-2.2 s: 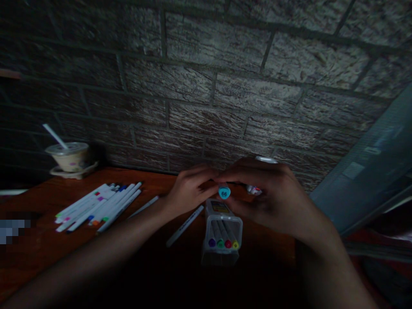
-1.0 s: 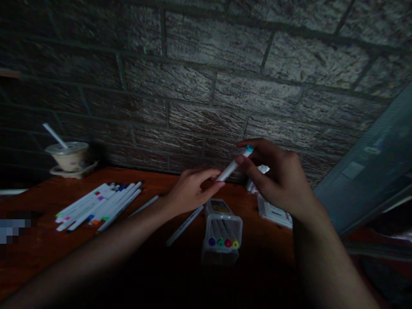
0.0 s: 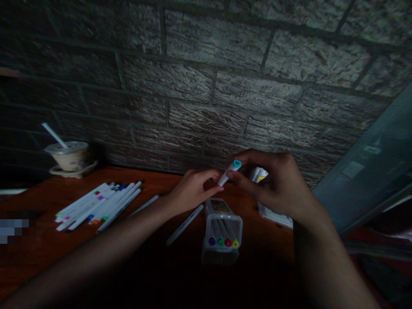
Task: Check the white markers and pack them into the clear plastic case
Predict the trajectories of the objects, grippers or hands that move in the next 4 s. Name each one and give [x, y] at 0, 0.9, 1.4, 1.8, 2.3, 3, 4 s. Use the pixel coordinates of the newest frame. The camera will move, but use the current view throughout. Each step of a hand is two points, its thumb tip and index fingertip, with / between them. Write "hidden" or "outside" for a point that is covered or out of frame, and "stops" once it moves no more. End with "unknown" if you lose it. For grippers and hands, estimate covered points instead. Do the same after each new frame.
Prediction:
white marker with turquoise ends: [228, 174] [247, 191] [251, 194] [245, 194] [250, 192] [253, 205] [254, 213]
left hand: [222, 188]/[221, 184] [235, 192]/[239, 184] [230, 196]/[234, 193] [221, 191]/[224, 190] [224, 183]/[219, 195] [227, 197]/[223, 207] [225, 215]/[227, 207]
right hand: [231, 176]/[228, 173] [263, 195]/[259, 190] [272, 201]/[271, 194] [266, 203]/[265, 196] [282, 193]/[276, 200] [290, 210]/[283, 209] [285, 228]/[282, 217]

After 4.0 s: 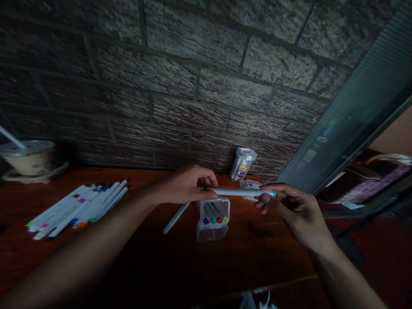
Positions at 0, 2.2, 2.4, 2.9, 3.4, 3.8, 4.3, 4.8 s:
white marker with turquoise ends: [239, 192] [233, 229] [230, 221] [213, 218] [210, 215] [208, 212] stops
left hand: [216, 197]/[217, 191] [207, 188]/[209, 191] [207, 188]/[208, 191] [207, 188]/[208, 190] [207, 187]/[207, 190] [207, 187]/[207, 190] [206, 187]/[206, 191] [199, 183]/[202, 185]
right hand: [262, 199]/[259, 192] [265, 264]/[248, 258] [251, 241]/[245, 241] [218, 227]/[213, 223] [207, 222]/[209, 221] [206, 221]/[210, 219] [227, 214]/[219, 214] [227, 188]/[228, 190]

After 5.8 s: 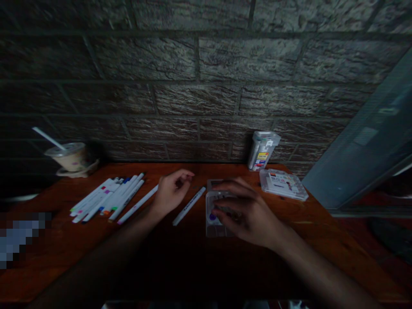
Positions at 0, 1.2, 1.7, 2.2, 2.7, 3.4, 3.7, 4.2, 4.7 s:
white marker with pink ends: [138, 204] [149, 190] [182, 173] [213, 174] [194, 167] [223, 163] [223, 162] [216, 161] [218, 163]
left hand: [188, 180]/[193, 177] [159, 190]/[161, 189] [191, 174]/[196, 162] [226, 177]/[233, 169] [216, 164]/[221, 164] [210, 158]/[216, 158] [212, 156]/[216, 160] [212, 158]/[216, 159] [215, 165]/[217, 163]
right hand: [218, 212]/[211, 210] [239, 174]/[234, 176] [245, 171]/[237, 171] [239, 173]/[237, 168] [239, 170]/[240, 168] [250, 168]/[244, 164] [247, 168]/[244, 163] [245, 166]/[242, 163] [243, 169]/[243, 162]

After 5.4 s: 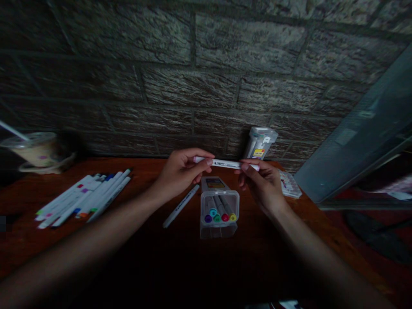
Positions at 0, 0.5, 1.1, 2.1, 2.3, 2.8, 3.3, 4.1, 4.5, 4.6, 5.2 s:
left hand: [213, 162]/[216, 159] [214, 160]/[215, 159] [210, 155]/[211, 154] [200, 151]/[209, 149] [204, 151]/[209, 150] [215, 163]/[210, 162] [210, 159]/[210, 157] [200, 151]/[208, 151] [199, 150]/[207, 150] [199, 150]/[207, 150] [205, 152]/[209, 151]
right hand: [241, 165]/[241, 161] [244, 163]/[242, 161] [249, 160]/[246, 159] [256, 157]/[246, 154] [251, 160]/[246, 155] [241, 165]/[243, 163] [245, 163]/[245, 160] [255, 158]/[247, 156] [256, 156]/[246, 157] [256, 156]/[246, 157] [250, 158]/[246, 160]

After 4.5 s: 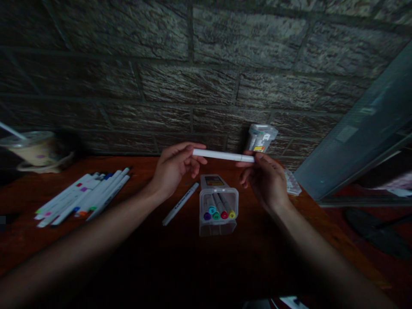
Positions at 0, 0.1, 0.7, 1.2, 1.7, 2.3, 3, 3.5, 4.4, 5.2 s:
left hand: [197, 148]/[206, 148] [198, 148]/[206, 148] [204, 149]/[208, 148] [213, 160]/[209, 159] [213, 161]/[210, 161] [209, 155]/[208, 155] [202, 147]/[207, 149] [197, 146]/[206, 148] [211, 159]/[209, 151] [214, 163]/[211, 160]
right hand: [255, 153]/[245, 154] [255, 153]/[245, 154] [249, 156]/[245, 157] [238, 164]/[242, 162] [240, 162]/[241, 161] [246, 158]/[244, 157] [253, 154]/[245, 153] [256, 154]/[246, 153] [242, 161]/[244, 156] [240, 163]/[244, 160]

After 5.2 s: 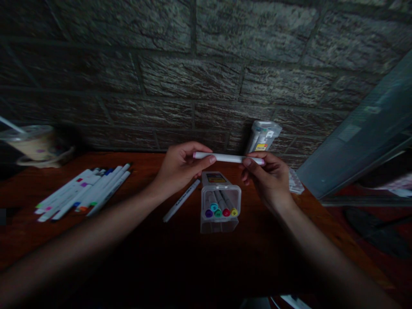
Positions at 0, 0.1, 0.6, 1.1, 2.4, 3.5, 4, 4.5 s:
left hand: [217, 159]/[214, 156] [217, 159]/[214, 157] [211, 151]/[212, 149] [204, 145]/[211, 145] [212, 153]/[212, 150] [213, 152]/[213, 150] [208, 145]/[211, 145] [203, 143]/[210, 144]
right hand: [244, 160]/[247, 157] [245, 160]/[247, 158] [253, 154]/[248, 155] [259, 150]/[248, 151] [251, 154]/[249, 152] [249, 155]/[248, 157] [256, 151]/[249, 153] [260, 149]/[249, 151]

